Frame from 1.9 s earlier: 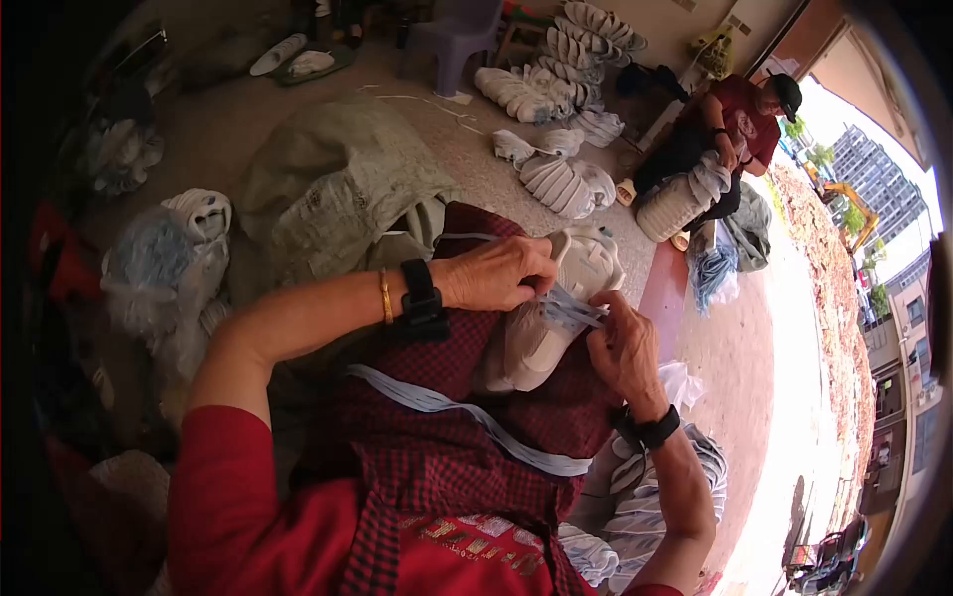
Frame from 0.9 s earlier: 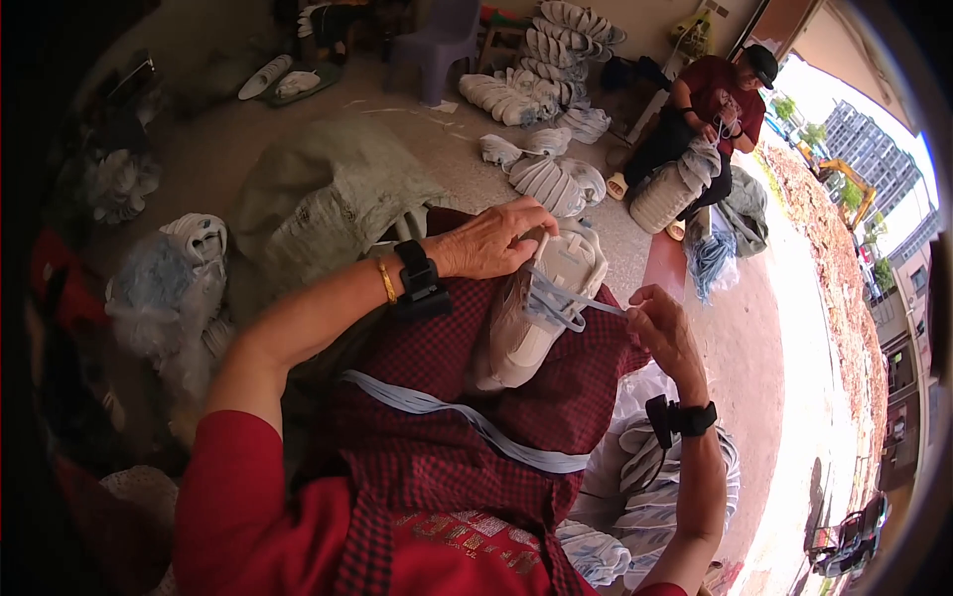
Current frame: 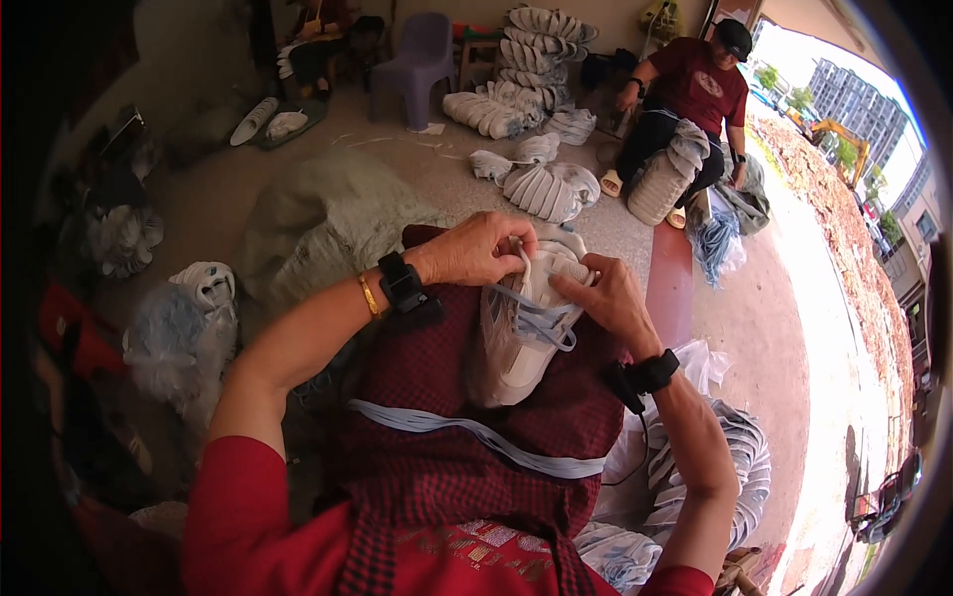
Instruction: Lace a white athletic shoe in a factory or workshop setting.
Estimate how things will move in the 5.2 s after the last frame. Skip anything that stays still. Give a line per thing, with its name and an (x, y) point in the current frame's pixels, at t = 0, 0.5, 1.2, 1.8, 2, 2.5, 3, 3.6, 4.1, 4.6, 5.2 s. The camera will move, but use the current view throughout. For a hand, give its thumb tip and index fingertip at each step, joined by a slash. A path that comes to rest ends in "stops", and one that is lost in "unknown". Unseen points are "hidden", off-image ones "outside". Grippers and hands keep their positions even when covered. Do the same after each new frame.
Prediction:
light blue shoelace: (541, 319) (531, 318) (543, 313) (551, 305) (535, 312) (539, 311) (532, 314) (520, 309) (500, 302) (556, 324) (528, 320)
left hand: (518, 264)/(525, 254) (509, 266)/(518, 254) (525, 269)/(541, 257) (529, 284)/(514, 280) (448, 240)/(432, 241) (494, 281)/(495, 268) (490, 283)/(497, 279) (332, 230)/(339, 225) unknown
right hand: (558, 280)/(572, 275) (552, 283)/(562, 267) (609, 293)/(614, 277) (592, 260)/(590, 252) (581, 277)/(583, 272) (592, 301)/(599, 278) (574, 320)/(579, 308) (719, 350)/(721, 353) (816, 409)/(814, 408) (827, 429)/(829, 419) (603, 297)/(601, 292)

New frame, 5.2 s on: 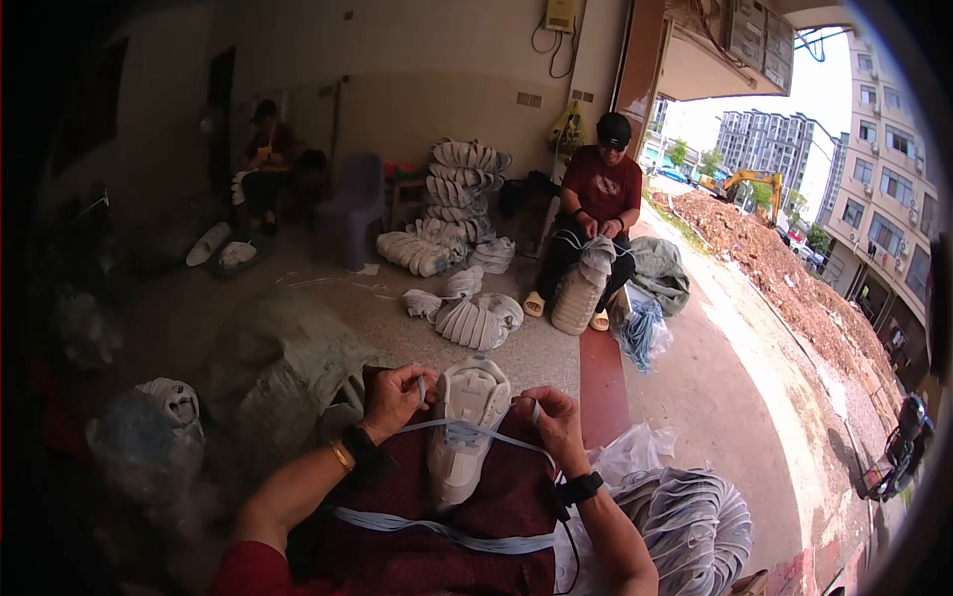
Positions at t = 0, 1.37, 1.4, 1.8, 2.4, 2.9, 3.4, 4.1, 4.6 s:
light blue shoelace: (463, 432) (478, 425) (478, 424) (466, 425) (473, 426) (455, 433) (440, 432) (452, 421) (467, 424)
left hand: (424, 375)/(428, 370) (441, 381)/(443, 378) (442, 381)/(443, 378) (430, 382)/(433, 378) (438, 383)/(438, 380) (443, 386)/(445, 384) (443, 388)/(444, 387) (432, 390)/(433, 388) (428, 389)/(429, 387)
right hand: (524, 404)/(522, 400) (521, 399)/(525, 400) (522, 399)/(526, 400) (514, 396)/(517, 398) (517, 403)/(522, 401) (560, 504)/(559, 483) (524, 549)/(530, 542) (643, 512)/(648, 525) (696, 544)/(688, 569)

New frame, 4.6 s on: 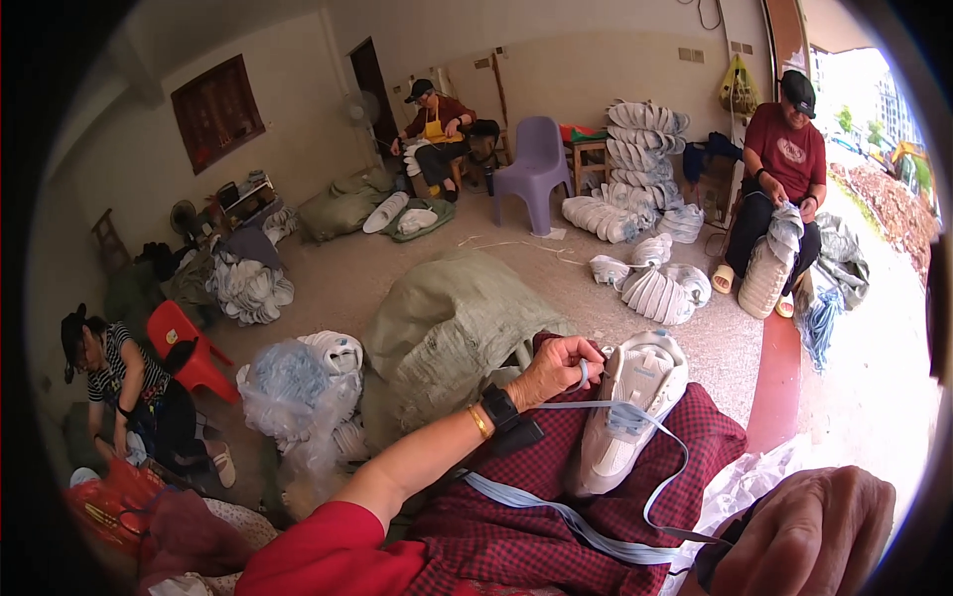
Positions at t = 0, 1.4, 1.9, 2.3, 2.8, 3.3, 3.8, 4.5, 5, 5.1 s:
left hand: (599, 365)/(600, 363) (600, 363)/(602, 362) (600, 370)/(602, 368) (603, 385)/(604, 381) (609, 392)/(611, 390) (598, 389)/(630, 376) (603, 391)/(616, 379) (629, 376)/(645, 363) (646, 382)/(645, 389) (634, 382)/(634, 385)

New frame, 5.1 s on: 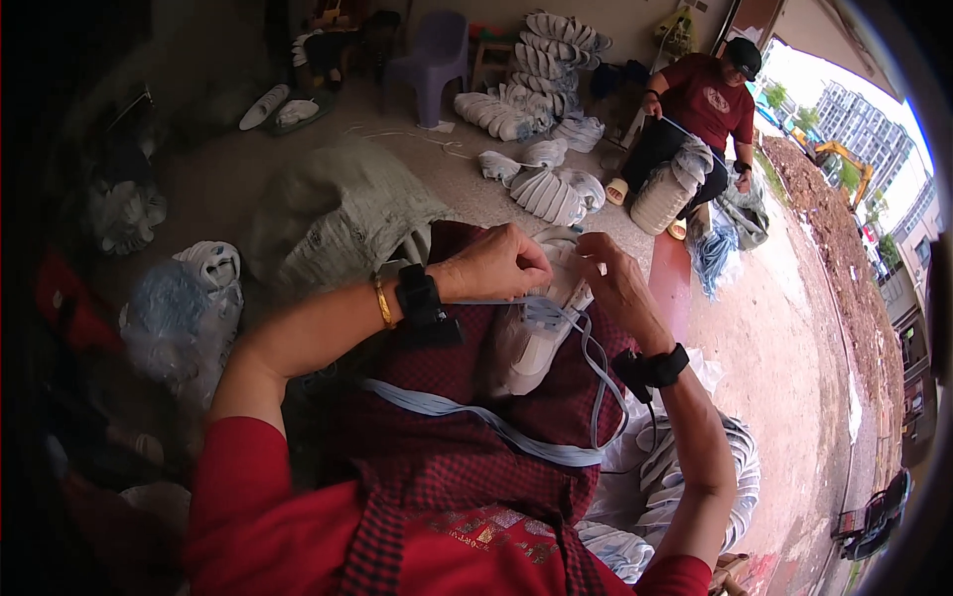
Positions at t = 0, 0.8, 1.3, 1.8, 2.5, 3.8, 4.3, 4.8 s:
left hand: (548, 277)/(545, 281) (535, 286)/(535, 284) (532, 285)/(531, 283) (537, 287)/(558, 248) (553, 292)/(568, 248) (544, 306)/(548, 304) (468, 218)/(468, 218) (461, 183)/(456, 183)
right hand: (585, 263)/(586, 245) (567, 265)/(569, 257) (568, 266)/(567, 259) (580, 275)/(585, 253) (580, 297)/(573, 274) (569, 318)/(572, 318) (583, 301)/(580, 279) (505, 216)/(497, 222)

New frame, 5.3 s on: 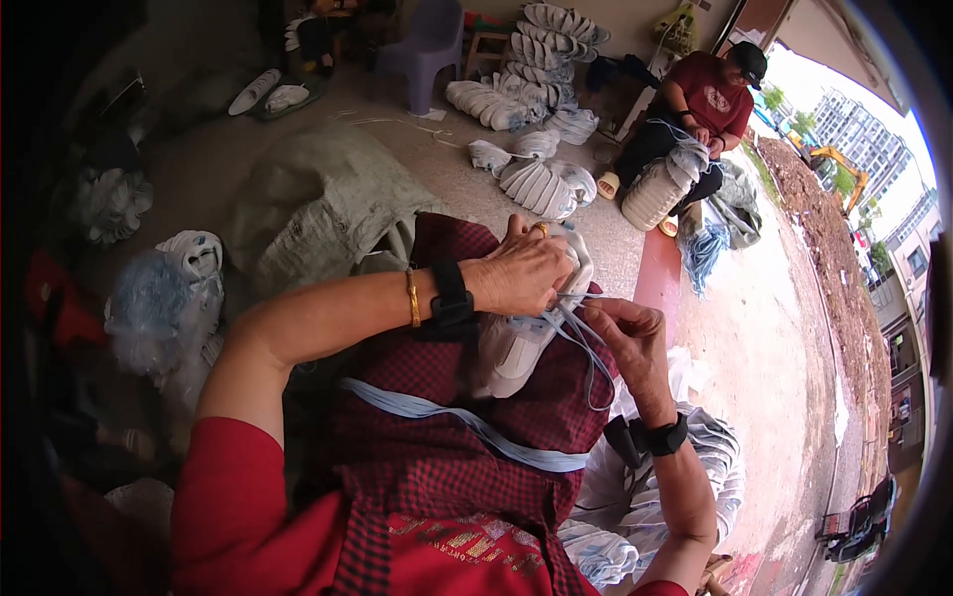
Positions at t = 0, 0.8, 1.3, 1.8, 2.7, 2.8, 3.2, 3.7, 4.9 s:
light blue shoelace: (551, 317) (527, 316) (530, 314) (538, 309) (536, 301) (528, 306) (533, 306) stops
left hand: (546, 293)/(548, 286) (529, 287)/(532, 276) (524, 280)/(522, 272) (526, 284)/(528, 275) (268, 159)/(260, 158) (296, 171)/(289, 163) (482, 278)/(480, 267) (506, 297)/(503, 286) (494, 262)/(493, 259)
right hand: (588, 314)/(581, 311) (561, 306)/(567, 303) (558, 302)/(559, 297) (562, 295)/(565, 297) (746, 320)/(731, 321) (695, 329)/(682, 341) (615, 292)/(607, 292) (593, 288)/(587, 300) (559, 349)/(553, 335)

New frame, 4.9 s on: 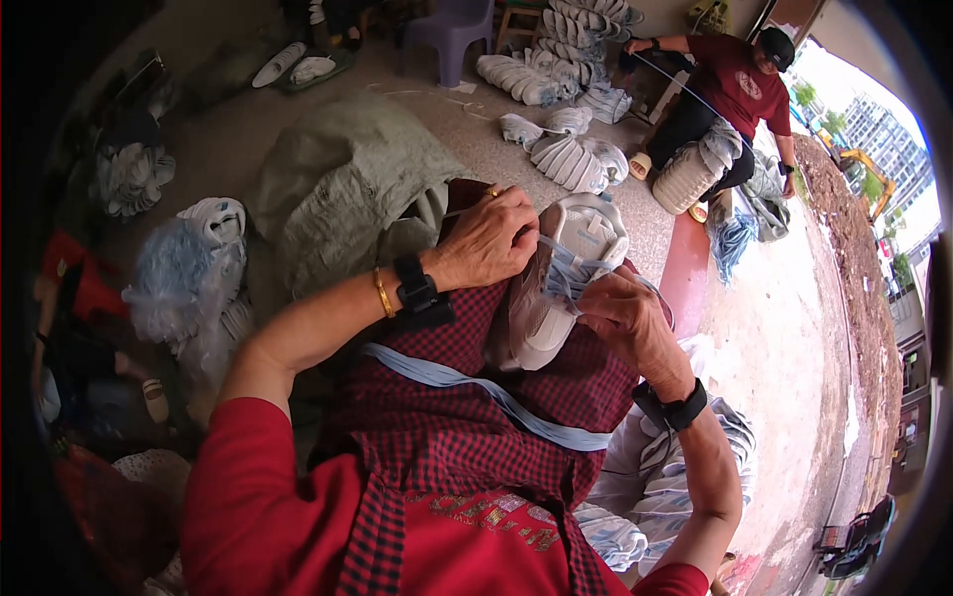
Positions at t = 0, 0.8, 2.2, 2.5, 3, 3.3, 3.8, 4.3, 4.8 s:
light blue shoelace: (569, 274) (568, 275) (536, 265) (593, 281) (563, 279) (562, 279) (570, 278) stops
left hand: (528, 230)/(528, 227) (483, 204)/(486, 197) unknown
right hand: (590, 323)/(585, 308) (621, 274)/(628, 251) (799, 428)/(801, 423) (797, 421)/(806, 408) (607, 282)/(612, 283) (601, 285)/(614, 283) (605, 274)/(619, 273) (608, 276)/(615, 255) (624, 257)/(615, 236)

